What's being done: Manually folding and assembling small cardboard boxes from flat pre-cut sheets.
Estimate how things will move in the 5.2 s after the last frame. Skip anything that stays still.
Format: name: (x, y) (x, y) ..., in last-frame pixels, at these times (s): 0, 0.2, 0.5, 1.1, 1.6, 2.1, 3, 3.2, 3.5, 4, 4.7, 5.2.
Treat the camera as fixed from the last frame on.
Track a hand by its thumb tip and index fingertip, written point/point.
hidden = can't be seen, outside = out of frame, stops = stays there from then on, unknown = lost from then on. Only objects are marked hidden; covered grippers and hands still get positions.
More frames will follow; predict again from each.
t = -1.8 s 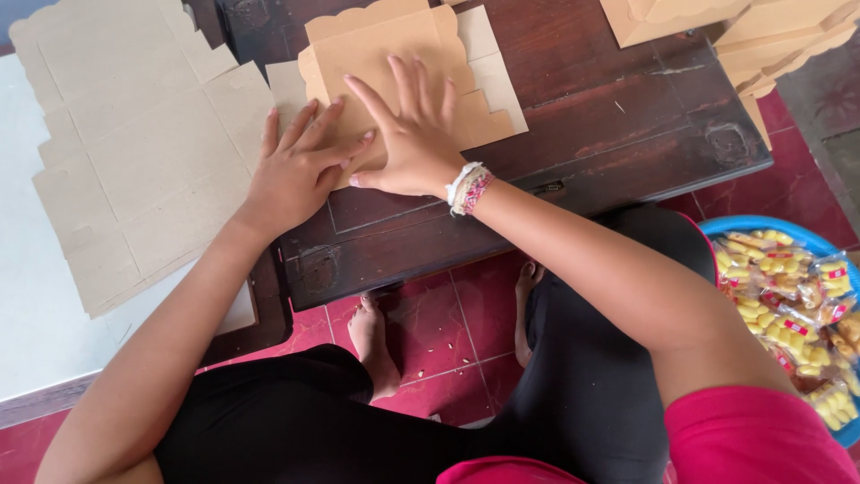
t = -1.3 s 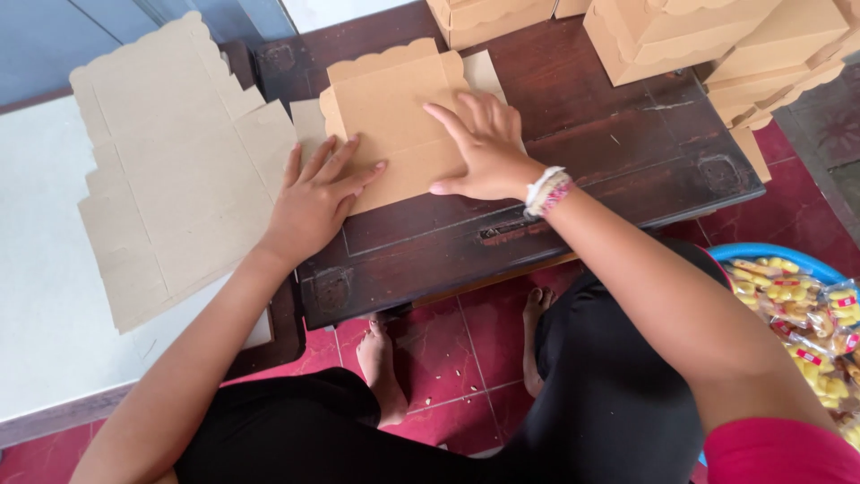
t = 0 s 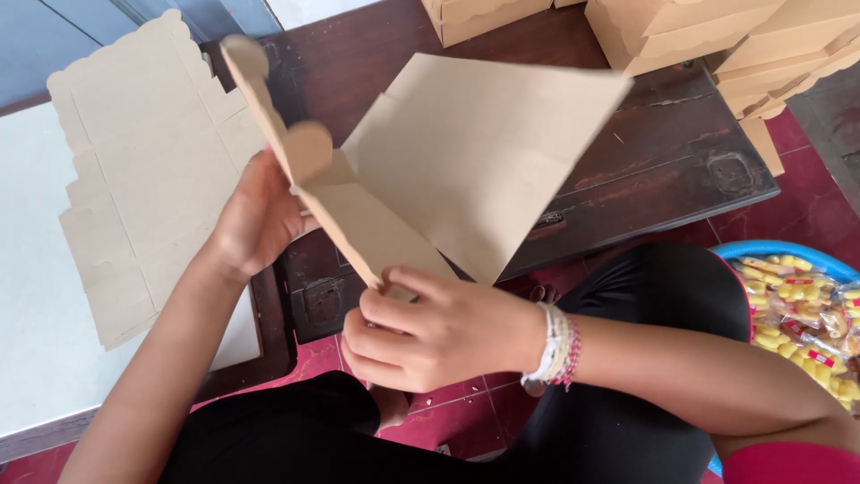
brown pre-cut cardboard box blank with scalloped edges: (410, 202) (400, 216) (382, 212) (366, 207) (382, 203) (381, 206) (379, 206) (382, 204) (400, 214) stops
left hand: (286, 143)/(325, 148) (276, 135)/(319, 133) (224, 124)/(284, 109) (82, 109)/(97, 62) (365, 218)/(372, 173) (372, 219)/(360, 159) (371, 219)/(364, 160) (373, 218)/(366, 159) (392, 220)/(393, 176) (390, 224)/(380, 195) (387, 218)/(341, 184) (440, 309)/(430, 228)
right hand: (347, 352)/(363, 333) (356, 346)/(395, 339) (387, 368)/(401, 383) (423, 173)/(407, 174) (416, 143)/(406, 92) (429, 129)/(418, 78) (446, 106)/(431, 69) (443, 104)/(413, 75) (383, 153)/(353, 128) (378, 148)/(344, 137) (384, 159)/(352, 147) (455, 128)/(434, 109)

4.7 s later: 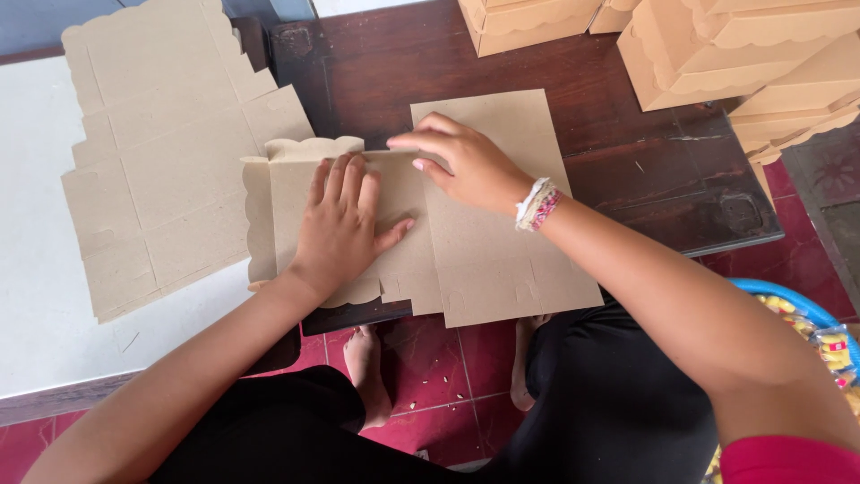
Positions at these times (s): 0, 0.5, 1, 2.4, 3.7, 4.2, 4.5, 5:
brown pre-cut cardboard box blank with scalloped edges: (426, 219) (427, 215) (414, 193) (413, 179) (405, 169) stops
left hand: (414, 220)/(371, 179) (460, 316)/(459, 234) (454, 296)/(456, 247) (436, 240)/(449, 225) (424, 214)/(444, 181) (423, 215)/(449, 205) stops
right hand: (420, 160)/(391, 145) (492, 138)/(474, 117) (485, 169)/(472, 157) (521, 227)/(508, 227) (506, 194)/(504, 189) (510, 194)/(511, 171) (499, 214)/(516, 184) (495, 230)/(516, 176)

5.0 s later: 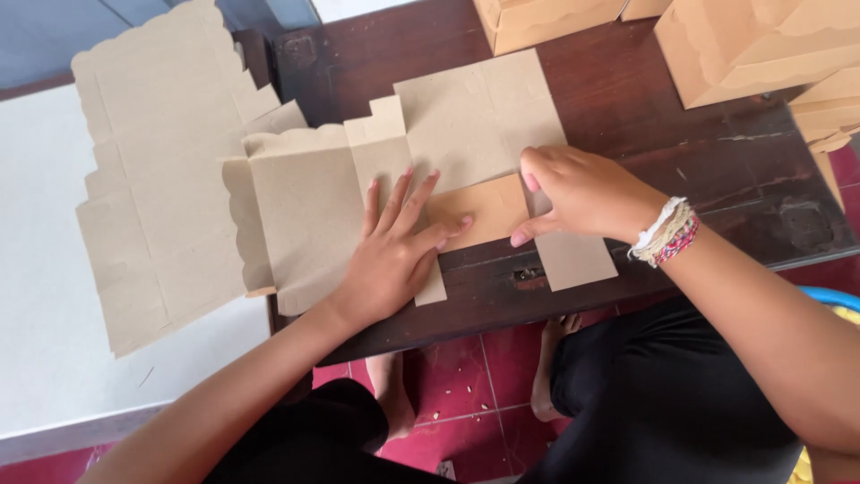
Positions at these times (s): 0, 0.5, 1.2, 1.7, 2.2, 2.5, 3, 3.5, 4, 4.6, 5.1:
left hand: (440, 241)/(466, 225) (459, 251)/(470, 223) (457, 243)/(472, 221) (442, 235)/(471, 209) (431, 229)/(452, 208) (426, 228)/(445, 209) (419, 233)/(447, 216) (409, 228)/(445, 220) (409, 227)/(446, 219) (410, 227)/(443, 220) (390, 239)/(441, 221)
right hand: (519, 251)/(542, 192) (502, 252)/(533, 189) (484, 251)/(523, 189) (469, 253)/(510, 192) (432, 256)/(469, 202) (426, 257)/(466, 204) (415, 255)/(455, 208) (447, 248)/(483, 187) (466, 246)/(495, 176) (483, 245)/(500, 180) (515, 236)/(531, 172)

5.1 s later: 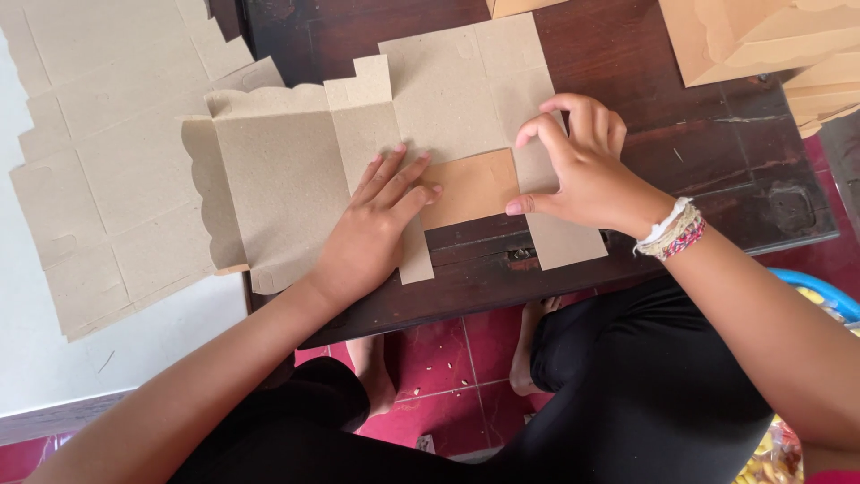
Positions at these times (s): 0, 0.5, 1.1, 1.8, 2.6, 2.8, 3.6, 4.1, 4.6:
brown pre-cut cardboard box blank with scalloped edges: (403, 156) (403, 156) (424, 218) (327, 198) (421, 222) (460, 233) (518, 229) (512, 201) (513, 197)
left hand: (376, 215)/(432, 197) (433, 214)/(438, 182) (356, 278)/(365, 319) (234, 134)/(210, 136) (308, 145)/(345, 134) (323, 146)/(371, 141) (399, 397)/(442, 250) (379, 368)/(423, 262) (383, 382)/(413, 270)
right hand: (507, 214)/(526, 147) (539, 117)/(551, 92) (539, 128)/(536, 105) (479, 226)/(443, 215) (422, 386)/(404, 381) (431, 400)/(415, 376) (436, 338)/(420, 325) (454, 310)/(446, 314) (514, 298)/(477, 293)

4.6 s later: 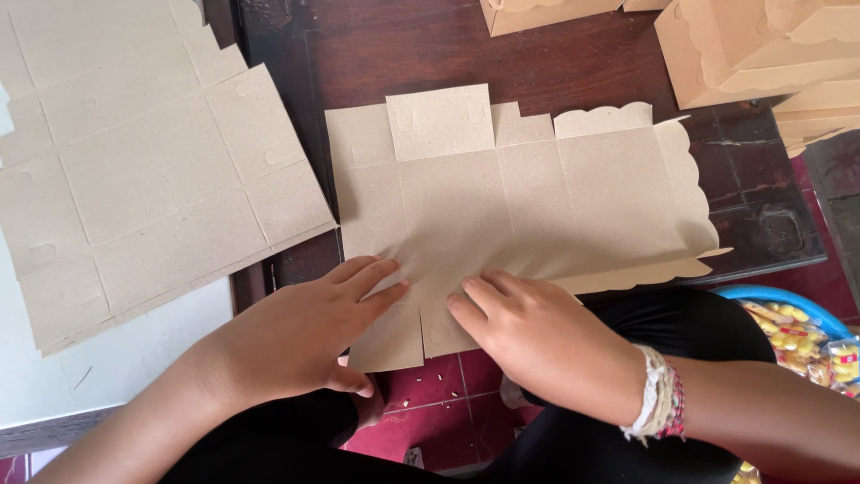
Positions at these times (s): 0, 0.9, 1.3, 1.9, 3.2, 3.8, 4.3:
left hand: (372, 399)/(405, 286) (373, 399)/(407, 286) (423, 386)/(439, 277) (417, 361)/(445, 283) (406, 345)/(443, 253) (403, 344)/(437, 235) (401, 343)/(424, 241)
right hand: (506, 316)/(469, 311) (464, 270)/(486, 238) (463, 269)/(487, 226) (501, 270)/(527, 248) (478, 297)/(511, 242) (425, 306)/(464, 248) (425, 308)/(450, 242)

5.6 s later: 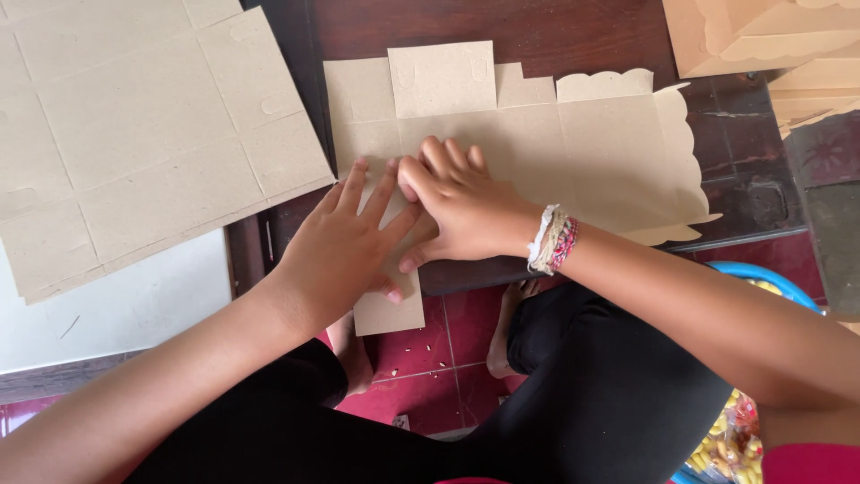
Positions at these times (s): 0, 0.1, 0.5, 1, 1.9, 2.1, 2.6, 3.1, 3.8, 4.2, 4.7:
right hand: (401, 279)/(420, 200) (398, 280)/(418, 201) (404, 279)/(421, 198) (452, 270)/(440, 169) (489, 257)/(481, 155) (489, 260)/(475, 160) (450, 267)/(439, 162) (413, 272)/(388, 157) (464, 272)/(414, 147) (506, 266)/(446, 140) (502, 268)/(455, 141)

